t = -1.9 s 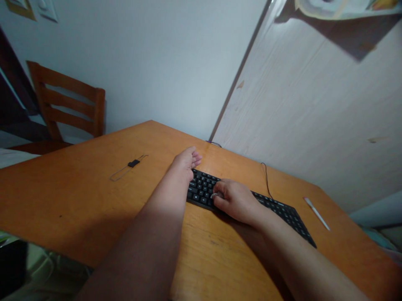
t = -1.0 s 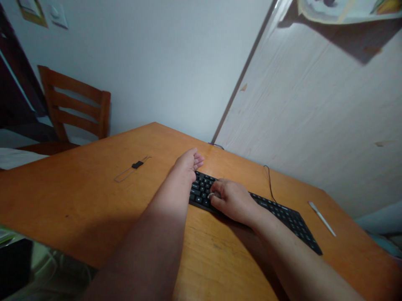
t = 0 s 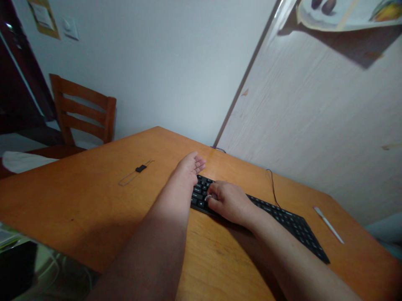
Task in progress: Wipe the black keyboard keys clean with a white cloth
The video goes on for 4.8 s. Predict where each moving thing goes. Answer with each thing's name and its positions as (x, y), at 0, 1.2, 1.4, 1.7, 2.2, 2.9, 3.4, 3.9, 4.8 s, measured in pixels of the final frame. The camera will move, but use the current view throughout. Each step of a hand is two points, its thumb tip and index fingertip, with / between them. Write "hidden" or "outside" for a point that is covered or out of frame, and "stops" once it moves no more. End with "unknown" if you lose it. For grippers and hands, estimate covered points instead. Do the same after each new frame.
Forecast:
white cloth: (209, 197) (196, 193) (202, 195) (196, 193) (198, 200) (197, 200) (210, 197) (206, 204) (203, 203)
right hand: (212, 199)/(211, 200) (201, 196)/(199, 195) (204, 197)/(202, 197) (200, 195)/(199, 195) (200, 201)/(200, 203) (200, 202)/(199, 203) (211, 199)/(210, 200) (207, 205)/(205, 206) (206, 204)/(205, 205)

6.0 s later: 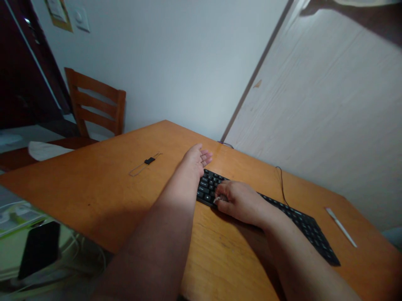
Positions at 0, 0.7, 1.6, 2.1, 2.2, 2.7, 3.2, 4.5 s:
white cloth: (219, 199) (224, 198) (244, 210) (268, 212) (266, 213) (261, 215) (262, 218) (272, 215)
left hand: (201, 145)/(203, 147) (203, 144)/(206, 147) (211, 146)/(213, 150) (249, 175)/(240, 172) (253, 184)/(244, 175) (247, 207)/(242, 184) (248, 213)/(244, 188) (251, 212)/(245, 190)
right hand: (221, 202)/(219, 203) (226, 200)/(225, 202) (248, 212)/(244, 211) (269, 215)/(266, 214) (268, 217)/(265, 216) (267, 221)/(261, 220) (265, 222)/(260, 220) (272, 220)/(270, 221)

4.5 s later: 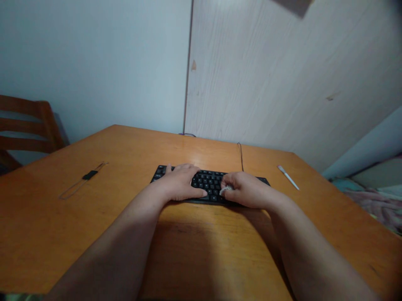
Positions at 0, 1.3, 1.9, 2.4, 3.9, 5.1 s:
white cloth: (225, 190) (222, 195) (233, 193) (232, 198) (243, 194) (238, 198)
left hand: (206, 194)/(202, 175) (215, 210)/(209, 169) stops
right hand: (225, 195)/(225, 196) (225, 198)/(224, 198) (237, 196)/(234, 195) (235, 199)/(233, 201) (243, 195)/(242, 198) (242, 199)/(240, 201)

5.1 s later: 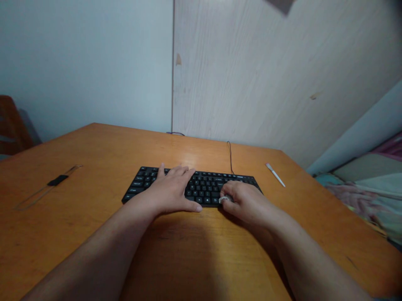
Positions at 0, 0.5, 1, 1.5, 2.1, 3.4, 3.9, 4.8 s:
white cloth: (225, 199) (221, 193) (230, 189) (230, 183) (244, 180) (240, 181) (226, 190) (223, 157)
black keyboard: (198, 189) (198, 189) (198, 189) (198, 189) (198, 189) (182, 181) stops
left hand: (201, 210)/(195, 171) (201, 210)/(196, 171) (201, 210)/(196, 171) (201, 209)/(196, 171) (200, 208)/(195, 171) (199, 177)/(194, 164) (225, 170)/(218, 178) (207, 161)/(203, 169)
right hand: (229, 200)/(227, 202) (223, 194)/(223, 196) (230, 190)/(229, 192) (229, 184)/(229, 187) (243, 182)/(244, 185) (237, 168)/(239, 174) (225, 176)/(223, 174) (219, 158)/(218, 162)

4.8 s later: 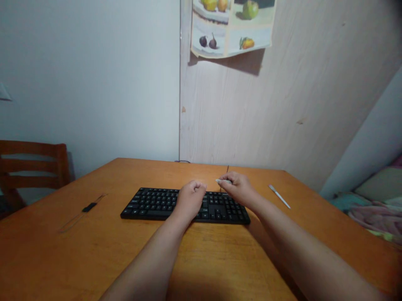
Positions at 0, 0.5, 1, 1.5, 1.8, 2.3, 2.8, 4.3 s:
white cloth: (223, 181) (217, 189) (212, 193) (212, 193) (212, 193) (212, 194) (218, 192) (217, 191)
left hand: (208, 186)/(206, 192) (223, 219)/(210, 195) (224, 227)/(211, 195) stops
right hand: (219, 183)/(219, 185) (216, 190)/(215, 191) (214, 192)/(212, 192) (214, 192)/(213, 193) (215, 192)/(213, 193) (214, 193)/(213, 193) (221, 193)/(218, 194) (220, 190)/(219, 192)

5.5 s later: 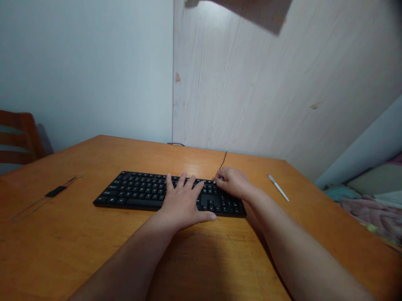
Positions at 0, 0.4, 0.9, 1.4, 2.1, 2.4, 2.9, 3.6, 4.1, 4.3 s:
white cloth: (215, 181) (217, 182) (215, 182) (216, 183) (214, 182) (212, 183) (212, 184) (207, 185) stops
right hand: (218, 181)/(216, 182) (220, 181)/(219, 183) (218, 185)/(217, 187) (218, 186)/(217, 188) (216, 185)/(215, 187) (214, 185)/(213, 186) (214, 186)/(213, 187) (208, 186)/(208, 188) (208, 183)/(208, 185) (210, 186)/(209, 188)

